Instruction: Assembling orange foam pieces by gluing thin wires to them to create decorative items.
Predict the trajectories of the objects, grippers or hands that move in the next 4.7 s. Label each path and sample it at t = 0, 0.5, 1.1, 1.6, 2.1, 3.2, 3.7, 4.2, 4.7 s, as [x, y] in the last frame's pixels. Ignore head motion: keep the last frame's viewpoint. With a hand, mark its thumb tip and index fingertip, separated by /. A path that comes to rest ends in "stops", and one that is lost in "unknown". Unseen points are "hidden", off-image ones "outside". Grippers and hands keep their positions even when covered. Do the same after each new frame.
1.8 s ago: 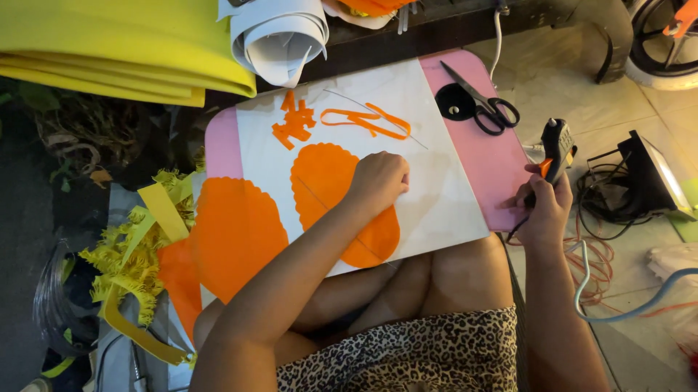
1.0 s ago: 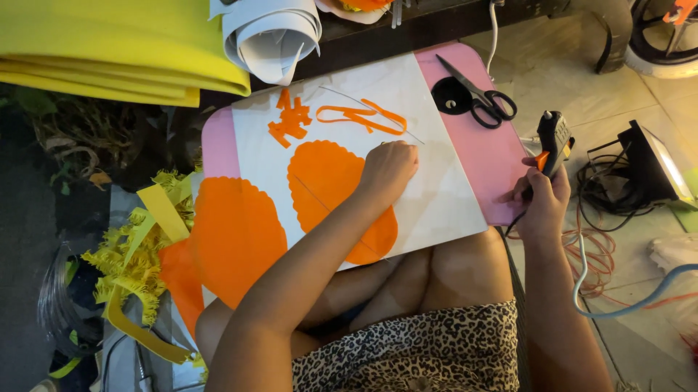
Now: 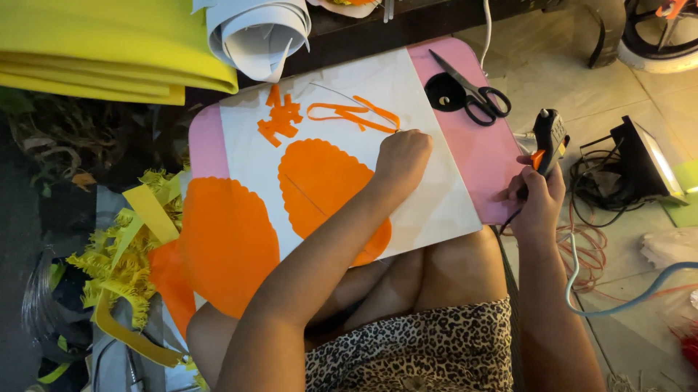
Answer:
black hot glue gun: [548, 144] [547, 143] [548, 142] [550, 143] [548, 142] [545, 154] [534, 161] [527, 155] [524, 156]
left hand: [415, 153]/[416, 163] [414, 153]/[416, 165] [420, 158]/[419, 164] [417, 160]/[421, 168] [417, 161]/[421, 168] outside outside outside outside
right hand: [528, 170]/[524, 162] [526, 171]/[522, 162] [530, 170]/[524, 161] [528, 169]/[523, 162] [528, 170]/[523, 161] [523, 184]/[518, 175] [516, 187]/[514, 180] [509, 182]/[513, 181] [505, 181]/[510, 180]

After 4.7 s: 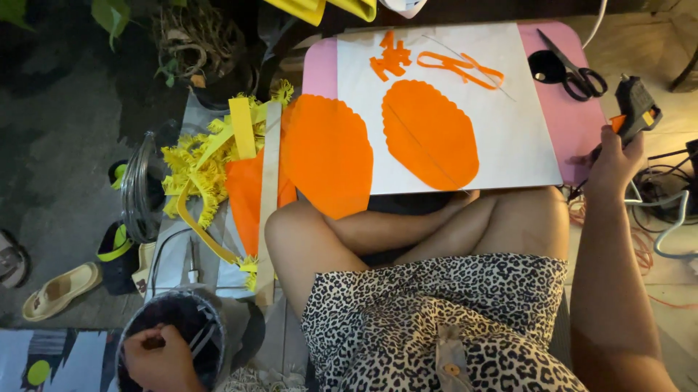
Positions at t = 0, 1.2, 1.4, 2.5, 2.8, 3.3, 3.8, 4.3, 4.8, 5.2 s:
black hot glue gun: [634, 110] [637, 103] [636, 103] [504, 152] [502, 153] [504, 153] [509, 142] [588, 106] [564, 108] [562, 108]
thin metal wire: [423, 148] [423, 148] [423, 148] [430, 160] stops
left hand: [162, 334]/[158, 336] [208, 324]/[205, 309] [350, 175]/[353, 164] [418, 135]/[409, 119] [420, 134]/[410, 118] [420, 140]/[410, 124] [419, 137]/[412, 120] stops
right hand: [607, 132]/[611, 133] [609, 132]/[610, 131] [604, 134]/[609, 137] [489, 183]/[494, 176] [489, 184]/[492, 181] [486, 188]/[489, 180] [497, 176]/[500, 175] [576, 139]/[593, 138] [561, 133]/[583, 126] [558, 140]/[580, 124]

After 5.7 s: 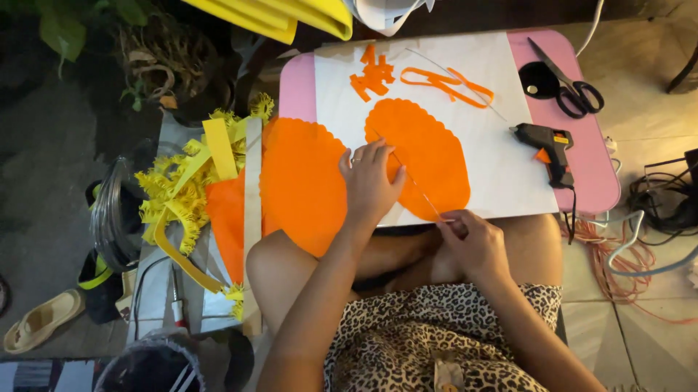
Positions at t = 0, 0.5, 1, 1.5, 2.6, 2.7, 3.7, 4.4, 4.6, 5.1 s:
thin metal wire: [410, 177] [429, 163] [409, 162] [410, 163] [405, 165] [406, 166] [411, 188] [410, 182] stops
left hand: [403, 167]/[392, 152] [396, 168]/[392, 165] [431, 193]/[436, 192] [431, 194]/[437, 196] [421, 191]/[429, 193] [421, 191]/[429, 193] [406, 179]/[398, 155] [405, 179]/[393, 152] stops
right hand: [440, 228]/[444, 217] [458, 220]/[456, 211] [448, 224]/[445, 215] [451, 225]/[447, 219] [450, 232]/[446, 227] [450, 232]/[446, 227] [447, 223]/[449, 219] [446, 223]/[447, 218] stops

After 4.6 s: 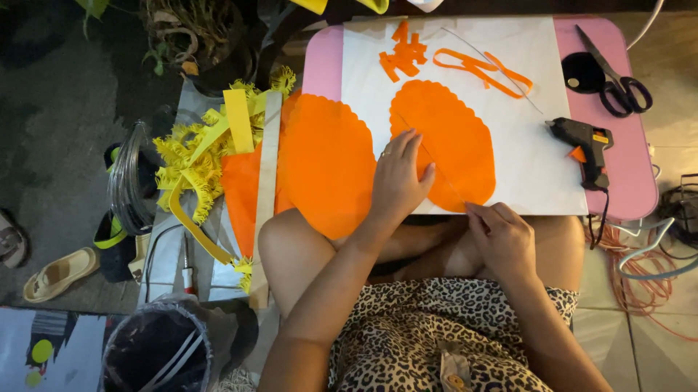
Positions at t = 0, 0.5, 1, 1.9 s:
black hot glue gun: [585, 142] [585, 142] [585, 142] [651, 118]
thin metal wire: [435, 169] [435, 167] [446, 175] [457, 188]
scalloped orange foam oval: [444, 145] [444, 145] [444, 145] [469, 163]
left hand: [433, 164]/[421, 137] [436, 165]/[421, 136] [439, 168]/[424, 143] [457, 182]/[444, 155]
right hand: [471, 214]/[472, 209] [468, 219]/[469, 215] [534, 207]/[536, 206] [625, 152]/[636, 140]

